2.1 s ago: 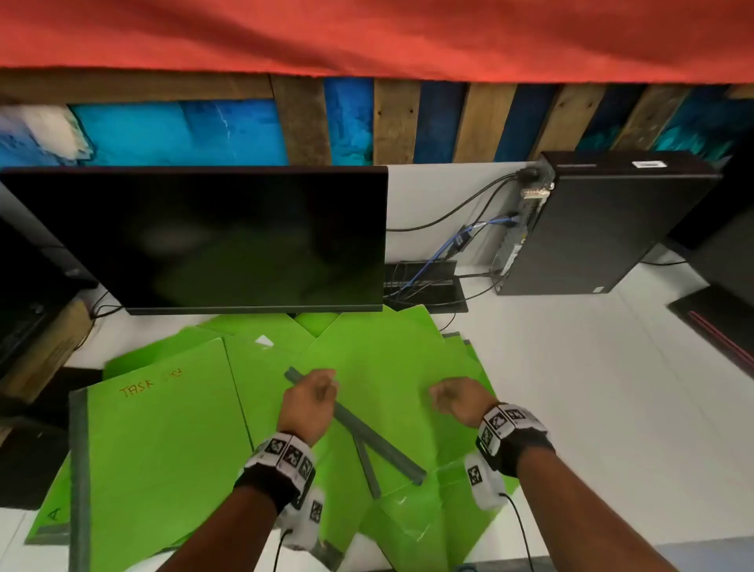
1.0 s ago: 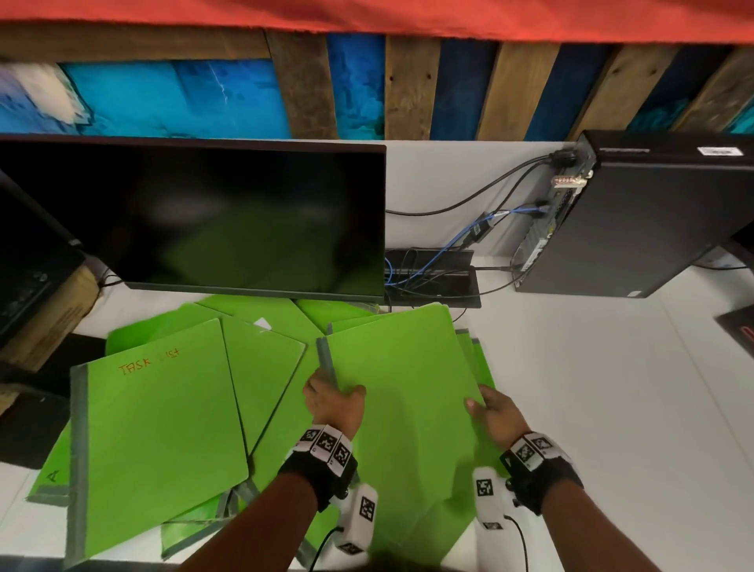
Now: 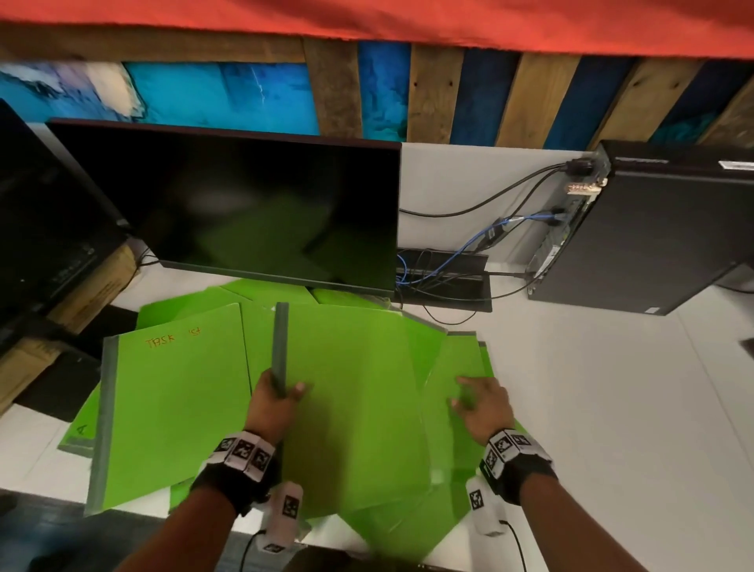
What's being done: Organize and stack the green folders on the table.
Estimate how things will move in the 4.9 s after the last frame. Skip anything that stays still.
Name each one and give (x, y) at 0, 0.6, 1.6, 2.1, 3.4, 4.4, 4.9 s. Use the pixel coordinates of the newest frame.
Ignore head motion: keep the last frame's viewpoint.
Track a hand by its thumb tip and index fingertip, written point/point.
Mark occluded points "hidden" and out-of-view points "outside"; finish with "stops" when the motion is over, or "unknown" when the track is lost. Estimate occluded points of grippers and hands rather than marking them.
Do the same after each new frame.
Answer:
plain green folder with grey spine: (351, 407) (310, 406) (315, 371) hidden hidden hidden hidden
plain green folder with grey spine: (454, 407) (455, 415) (436, 403) (364, 397) (375, 397) (391, 413) (390, 413)
green folder marked TASK LIST: (174, 403) (174, 403) (174, 403) (174, 403) (174, 403) (184, 409) (242, 399)
left hand: (307, 382)/(286, 382) (261, 381)/(249, 383) (291, 354)/(286, 346) (324, 374)/(313, 342) (329, 376)/(326, 365) (158, 442)/(86, 441) (186, 402)/(168, 404)
right hand: (451, 400)/(459, 379) (481, 406)/(503, 402) (501, 335)/(492, 293) (410, 318)/(409, 295) (427, 384)/(437, 372) (436, 398)/(440, 395) (435, 397)/(442, 395)

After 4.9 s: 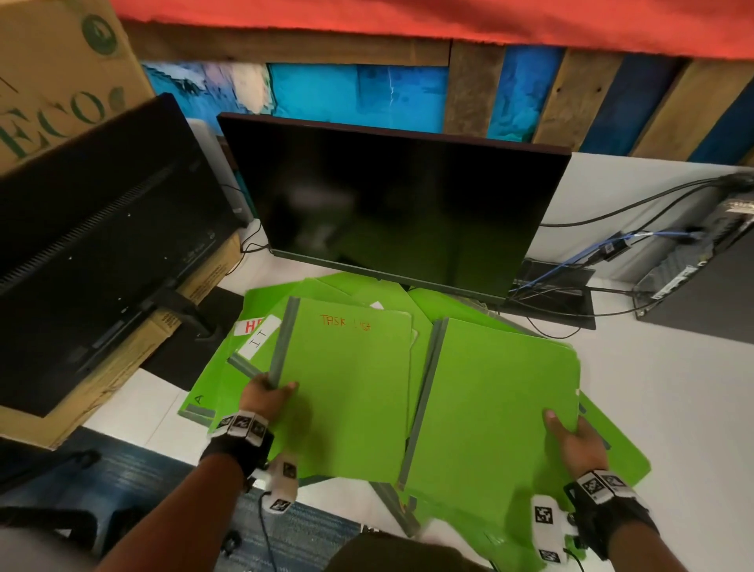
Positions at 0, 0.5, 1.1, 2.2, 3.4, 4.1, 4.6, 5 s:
plain green folder with grey spine: (492, 422) (492, 421) (493, 425) (538, 440) hidden hidden hidden hidden
green folder marked TASK LIST: (342, 389) (331, 358) (311, 346) (450, 366) (491, 428) (481, 430) (481, 433) (505, 439)
green folder with SECURITY label across the top: hidden hidden hidden hidden (363, 374) (288, 377) (286, 370) (290, 358)
left hand: (295, 385)/(276, 386) (284, 368)/(264, 373) (271, 368)/(266, 371) (385, 345)/(380, 316) (335, 367)/(319, 377) (278, 423)/(264, 409) (251, 397)/(229, 417) (278, 396)/(266, 410)
right hand: (547, 412)/(549, 410) (551, 408)/(554, 406) (551, 410)/(554, 410) (551, 417)/(553, 411) (551, 401)/(565, 399) (532, 397)/(538, 404) (535, 400)/(539, 405) (558, 414)/(559, 421)

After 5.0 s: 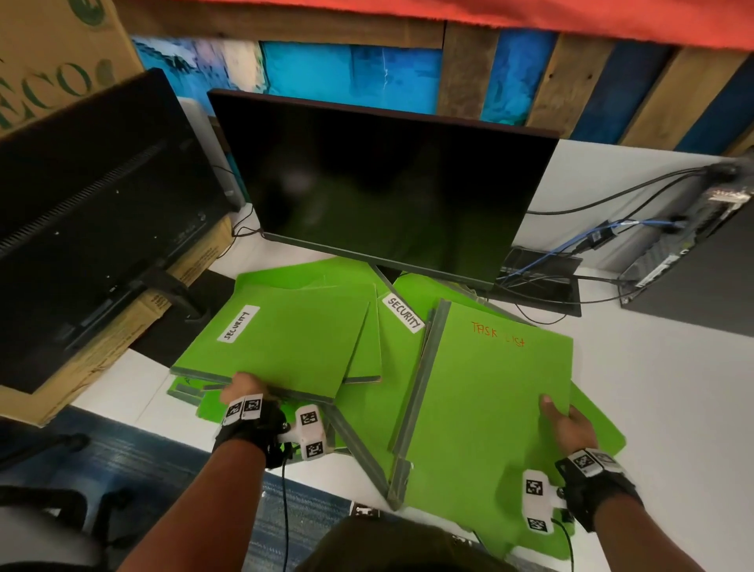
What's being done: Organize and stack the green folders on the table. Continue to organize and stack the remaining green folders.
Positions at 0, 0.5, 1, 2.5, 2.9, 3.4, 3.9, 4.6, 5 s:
green folder marked TASK LIST: (489, 419) (501, 419) (561, 437) hidden hidden hidden hidden hidden hidden
green folder with SECURITY label across the top: (280, 340) (277, 329) (460, 391) (544, 418) (548, 413) (545, 415) stops
green folder with SECURITY label along the edge: (389, 372) (389, 372) (389, 372) (357, 341) (357, 332) (326, 354) (367, 386) (347, 371) (356, 367)
left hand: (268, 377)/(256, 390) (247, 344)/(237, 331) (415, 353)/(412, 334) (444, 396)/(462, 351) (419, 383)/(440, 342) (357, 362)/(317, 342) (350, 389)/(393, 363) (361, 334)/(392, 303) (379, 330)/(415, 314)
right hand: (542, 396)/(543, 404) (561, 399)/(565, 410) (570, 410)/(568, 420) (608, 436)/(601, 436) (611, 429)/(604, 432) (603, 433)/(600, 440) stops

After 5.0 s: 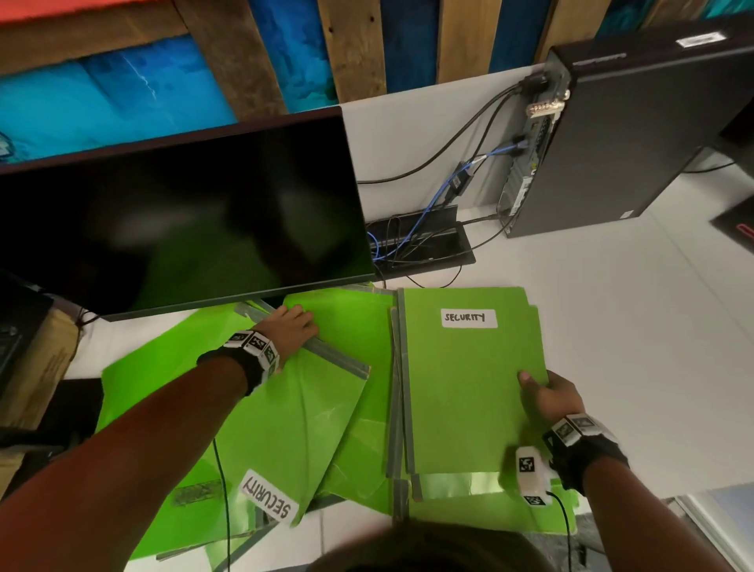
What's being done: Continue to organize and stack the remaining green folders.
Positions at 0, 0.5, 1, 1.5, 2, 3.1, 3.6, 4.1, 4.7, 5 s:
green folder with SECURITY label along the edge: (277, 413) (279, 448) (420, 344) (464, 381) (509, 373) (523, 378) (525, 379) (525, 380) (545, 381) (545, 383)
green folder with black scribble: (147, 372) (147, 372) (147, 372) (147, 372) (147, 372) (281, 405) (264, 385) (246, 430) (366, 397) (366, 397)
left hand: (280, 369)/(314, 333) (275, 389)/(283, 359) (358, 314)/(347, 307) (420, 361)/(389, 347) (349, 388)/(352, 349) (321, 452)/(341, 437) (225, 401)/(194, 438) (182, 459)/(165, 420) (371, 363)/(361, 317) (374, 364)/(382, 308)
right hand: (523, 372)/(525, 377) (522, 374)/(525, 378) (524, 377)/(525, 384) (547, 364)/(529, 381) (573, 368)/(568, 376) (584, 373)/(584, 389) (584, 372)/(586, 386) (585, 370)/(585, 385) (609, 373)/(606, 382) (613, 378)/(611, 388)

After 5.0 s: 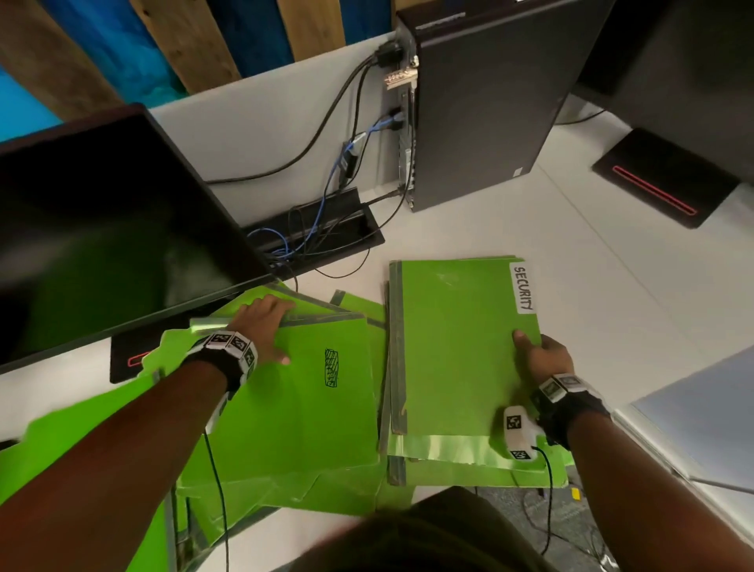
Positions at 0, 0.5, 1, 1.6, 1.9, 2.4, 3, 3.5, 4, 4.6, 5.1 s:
green folder with SECURITY label along the edge: (462, 348) (464, 347) (504, 364) hidden hidden hidden hidden hidden hidden hidden hidden
green folder with black scribble: (283, 401) (266, 415) (418, 315) (464, 359) (458, 357) (460, 355) (457, 356) (456, 356) (516, 329) hidden hidden
bunch of plain green folders: (260, 401) (260, 401) (260, 401) (260, 401) (330, 401) (274, 445) (265, 445) (270, 449) (436, 354) (482, 397) (473, 376)
green folder with torn label residue: hidden hidden hidden hidden hidden hidden hidden hidden hidden (281, 381) (319, 411)
left hand: (291, 365)/(293, 306) (243, 390)/(239, 354) (359, 305)/(352, 277) (397, 333)/(384, 317) (343, 358)/(356, 308) (300, 395)/(312, 346) (287, 390)/(312, 344) (270, 358)/(285, 324) (367, 292)/(345, 272) (422, 346)/(398, 307) (350, 364)/(355, 317)
right hand: (517, 331)/(520, 340) (518, 332)/(519, 342) (520, 334)/(520, 343) (515, 335)/(517, 343) (515, 336)/(518, 346) (516, 336)/(521, 347) (515, 336)/(521, 345) (514, 336)/(519, 345) (518, 338)/(520, 344) (520, 329)/(520, 346) (525, 312)/(526, 358)

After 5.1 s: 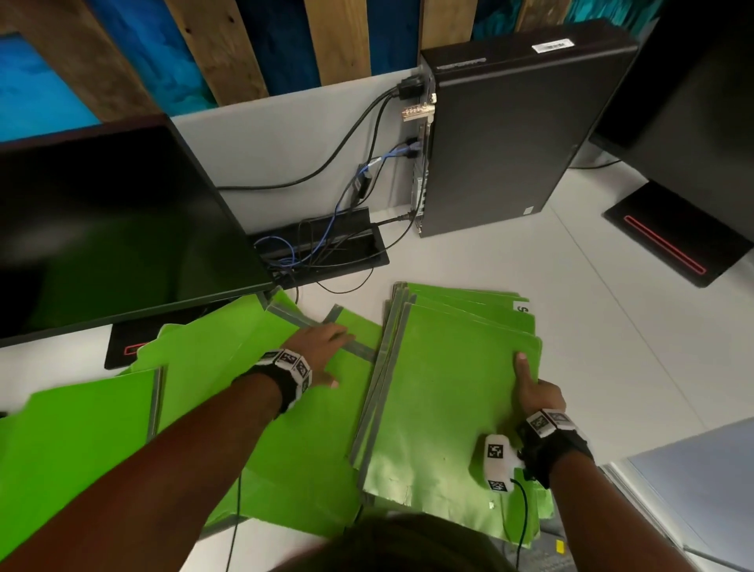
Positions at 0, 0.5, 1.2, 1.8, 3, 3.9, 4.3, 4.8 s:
bunch of plain green folders: (450, 413) (454, 410) (444, 416) (444, 415) (473, 413) (455, 473) hidden hidden
green folder with torn label residue: (300, 425) (255, 447) (205, 433) (162, 464) (345, 399) (415, 308) (437, 413) (442, 402)
left hand: (338, 381)/(349, 334) (274, 397)/(247, 357) (194, 398)/(176, 353) (184, 427)/(212, 371) (326, 353)/(322, 321) (368, 283)/(350, 258) (397, 373)/(364, 336) (388, 360)/(365, 332)
right hand: (518, 351)/(516, 398) (517, 349)/(517, 404) (502, 362)/(518, 399) (503, 362)/(522, 397) (506, 361)/(516, 403) (514, 363)/(518, 402) (527, 356)/(515, 393) (509, 362)/(513, 383)

